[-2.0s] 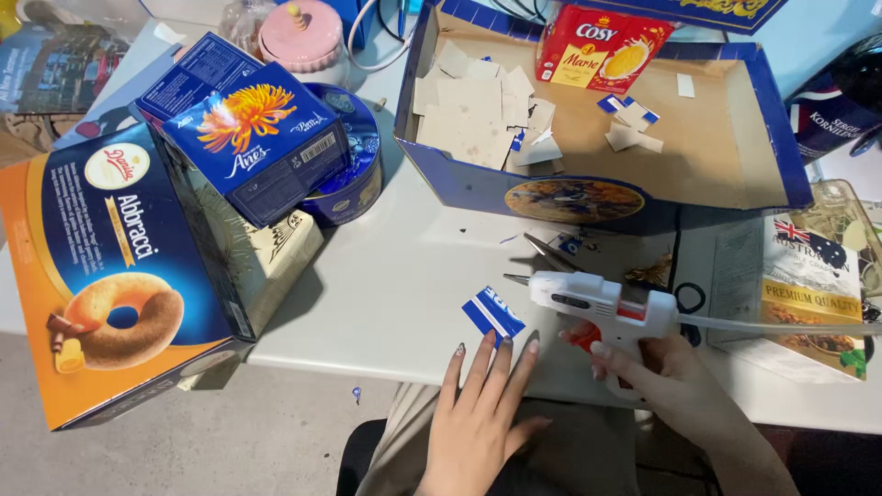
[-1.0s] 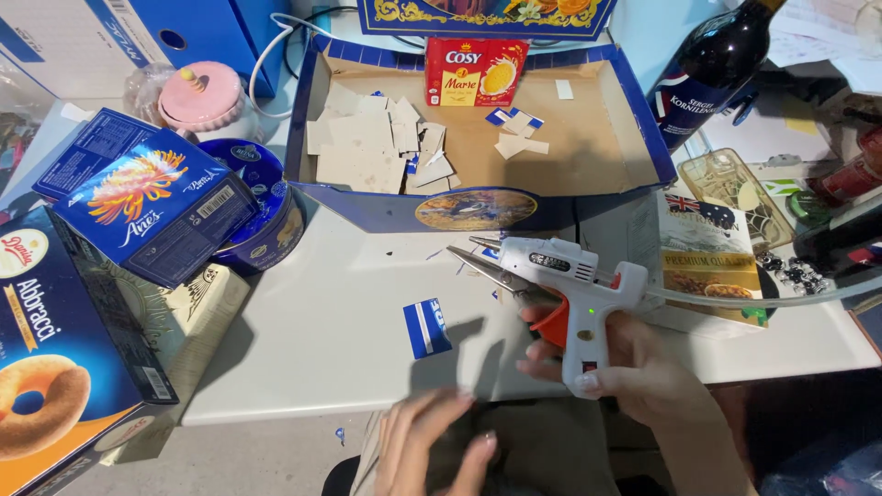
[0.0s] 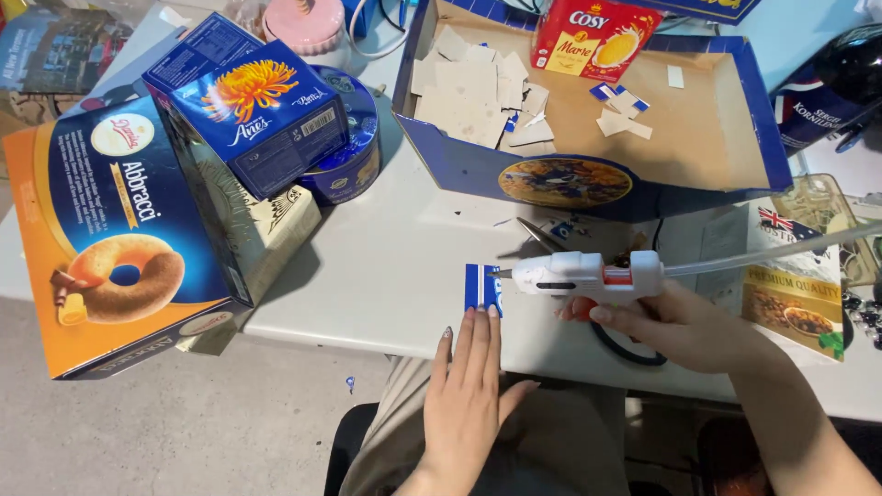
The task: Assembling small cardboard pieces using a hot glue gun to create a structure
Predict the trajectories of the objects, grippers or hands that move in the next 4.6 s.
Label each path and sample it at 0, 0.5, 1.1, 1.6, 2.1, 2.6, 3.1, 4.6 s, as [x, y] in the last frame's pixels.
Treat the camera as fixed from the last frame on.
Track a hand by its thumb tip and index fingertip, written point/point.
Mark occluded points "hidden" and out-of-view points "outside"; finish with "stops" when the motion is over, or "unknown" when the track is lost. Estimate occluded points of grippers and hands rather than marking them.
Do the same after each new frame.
white hot glue gun with glue stick: [587, 277] [564, 297] [544, 297] [539, 301] [553, 304] [538, 305] [540, 302] [588, 325]
small blue cardboard piece with white stripe: [482, 289] [478, 291] [474, 290] [473, 293] [477, 293] [475, 292] [475, 292] [494, 304]
left hand: [540, 388]/[495, 314] [493, 390]/[477, 317] [498, 388]/[484, 320] [497, 391]/[485, 322] [497, 393]/[485, 323] [496, 394]/[484, 321] [494, 393]/[485, 322] [709, 242]/[697, 249]
right hand: [601, 314]/[573, 311] [576, 317]/[559, 347] [554, 314]/[550, 349] [548, 316]/[550, 353] [563, 319]/[567, 360] [547, 330]/[538, 345] [547, 320]/[558, 357] [593, 375]/[612, 364]

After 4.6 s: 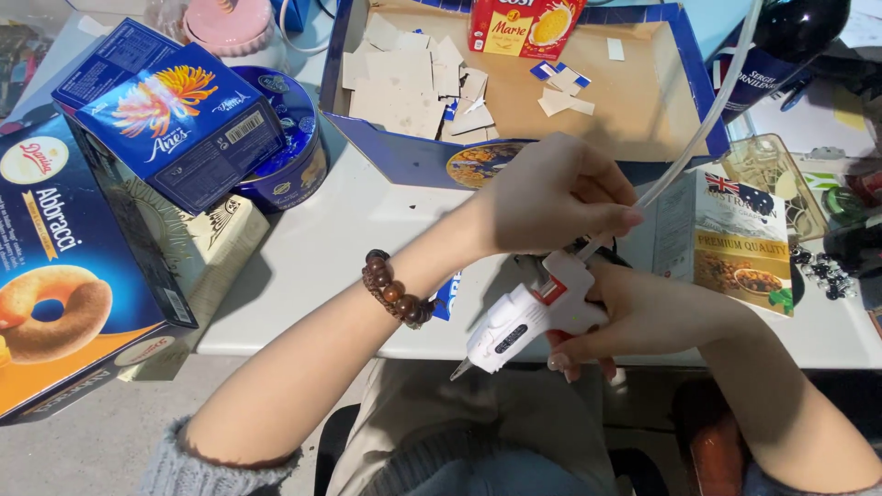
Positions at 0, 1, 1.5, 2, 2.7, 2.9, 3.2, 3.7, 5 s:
white hot glue gun with glue stick: [540, 311] [550, 332] [557, 259] [519, 274] [507, 284] [510, 279] [514, 268] [525, 271] [542, 266]
left hand: [641, 219]/[632, 227] [650, 242]/[634, 239] [466, 171]/[512, 184] [486, 382]/[440, 333] [463, 366]/[438, 321] stops
right hand: [548, 361]/[566, 348] [566, 380]/[590, 389] [563, 291]/[560, 318] [528, 305]/[515, 313] [518, 310]/[523, 332] [519, 302]/[530, 327] [521, 291]/[534, 316] [532, 295]/[524, 312] [547, 294]/[561, 314]

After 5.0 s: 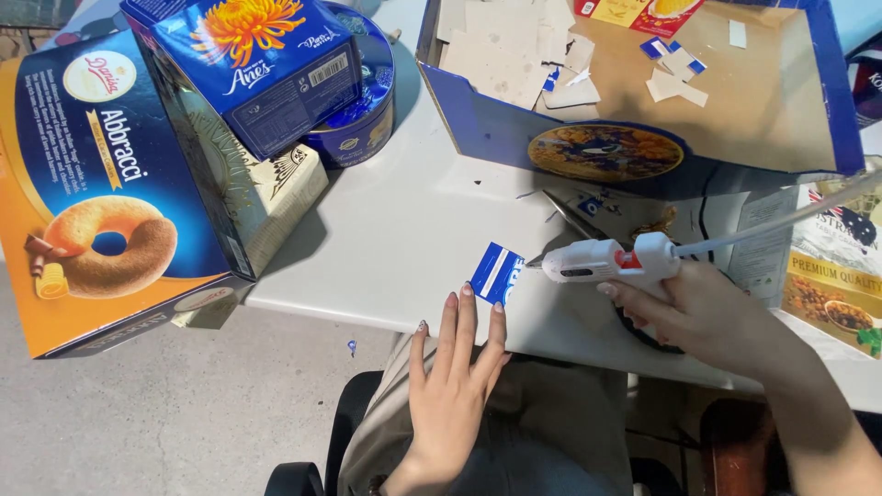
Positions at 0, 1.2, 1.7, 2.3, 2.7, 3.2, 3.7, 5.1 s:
white hot glue gun with glue stick: [612, 262] [803, 287] [699, 277] [629, 273] [615, 269] [615, 257] stops
small blue cardboard piece with white stripe: [496, 273] [427, 259] [427, 259] [427, 259] [427, 259] [427, 259] [431, 260] [418, 255]
black-handled scissors: [590, 231] [590, 231] [606, 248] [544, 254] [549, 229] stops
left hand: [507, 348]/[495, 307] [517, 379]/[495, 315] [616, 383]/[631, 326] [597, 371]/[587, 332] [601, 396]/[588, 357] [449, 321]/[374, 286] [440, 289]/[393, 250] [433, 282]/[403, 232]
right hand: [613, 292]/[623, 315] [830, 271]/[799, 255] [711, 272]/[713, 258] [646, 257]/[692, 243] [635, 245]/[738, 223] [677, 109]/[673, 94] [518, 89]/[540, 55] [566, 203]/[569, 172]

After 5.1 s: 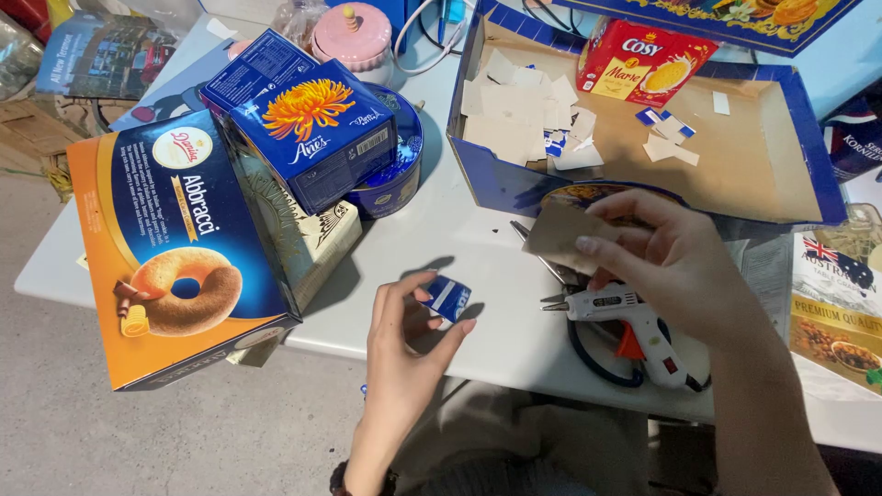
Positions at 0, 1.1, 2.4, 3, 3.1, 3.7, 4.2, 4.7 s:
small blue cardboard piece with white stripe: [446, 298] [514, 324] hidden hidden hidden hidden hidden hidden
blue printed cardboard piece with plain back: [568, 234] [570, 304] [544, 341] [541, 343] [540, 347] [531, 353] [525, 349] [456, 278]
left hand: [463, 322]/[436, 277] [494, 337]/[495, 291] [510, 353]/[519, 300] [509, 360]/[514, 300] [507, 365]/[511, 305] [499, 367]/[512, 320] [505, 355]/[508, 318] [447, 308]/[433, 269]
right hand: [583, 251]/[585, 224] [589, 337]/[582, 304] [579, 378]/[580, 301] [578, 359]/[575, 300] [574, 349]/[572, 311] [548, 389]/[538, 324] [548, 341]/[542, 288] [615, 360]/[664, 321]

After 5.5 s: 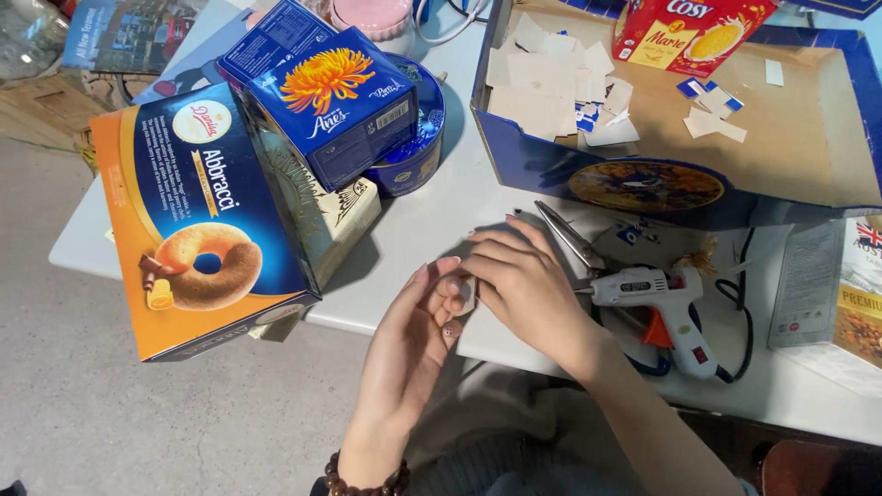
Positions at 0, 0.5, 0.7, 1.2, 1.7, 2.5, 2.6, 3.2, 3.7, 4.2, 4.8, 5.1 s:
white hot glue gun with glue stick: [656, 299] [656, 299] [656, 299] [656, 299] [656, 299] [654, 297] [658, 297] [611, 284] [563, 278] [563, 286] stops
blue printed cardboard piece with plain back: [479, 295] [476, 318] [483, 325] [483, 312] [483, 312] [492, 287] [489, 286] [497, 283] [491, 285] stops
left hand: [426, 273]/[453, 261] [459, 305]/[404, 230] [442, 289]/[396, 226] [450, 303]/[462, 255] [471, 321]/[502, 299] [527, 339]/[486, 295] [528, 355]/[488, 309] [479, 326]/[451, 294] [480, 306]/[468, 272] stops
right hand: [470, 279]/[459, 272] [492, 318]/[491, 316] [500, 323]/[502, 328] [496, 295]/[493, 285] [541, 311]/[541, 310] [659, 321]/[683, 319] [666, 320]/[682, 331] [604, 313]/[596, 321] [569, 295]/[552, 328] [571, 306]/[580, 347] [564, 312]/[566, 348] [564, 311]/[580, 355]

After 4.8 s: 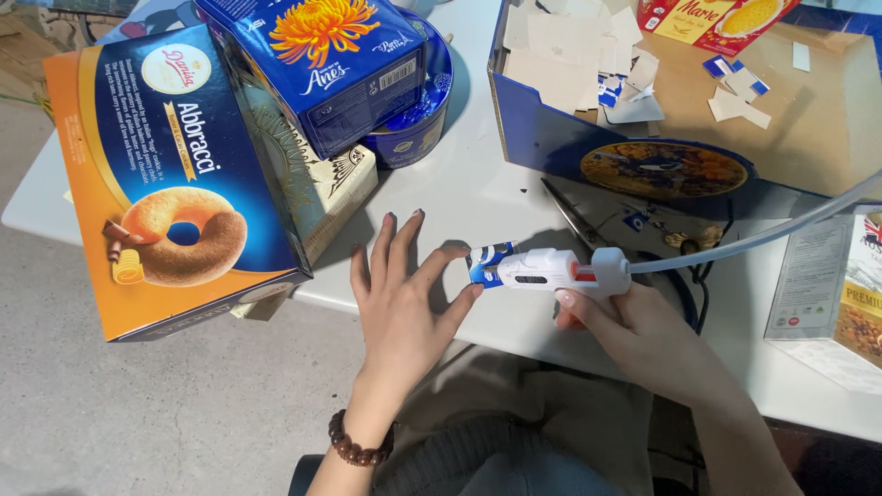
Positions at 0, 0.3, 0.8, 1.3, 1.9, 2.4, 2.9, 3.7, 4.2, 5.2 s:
white hot glue gun with glue stick: [565, 273] [564, 272] [597, 263] [593, 266] [600, 260] [615, 275] [693, 312] [671, 296] stops
left hand: [479, 285]/[466, 257] [479, 285]/[466, 258] [477, 284]/[465, 258] [476, 283]/[465, 259] [477, 285]/[467, 257] [478, 284]/[469, 255] [485, 279]/[457, 255] [460, 270]/[435, 236] [426, 294]/[407, 263] [435, 295]/[418, 269]
right hand: [567, 296]/[565, 333] [566, 296]/[579, 341] [594, 288]/[586, 325] [590, 290]/[609, 339] [597, 282]/[614, 331] [612, 299]/[638, 353] [726, 299]/[714, 317] [704, 143]/[723, 136] [576, 65]/[577, 38] [662, 54]/[687, 37]

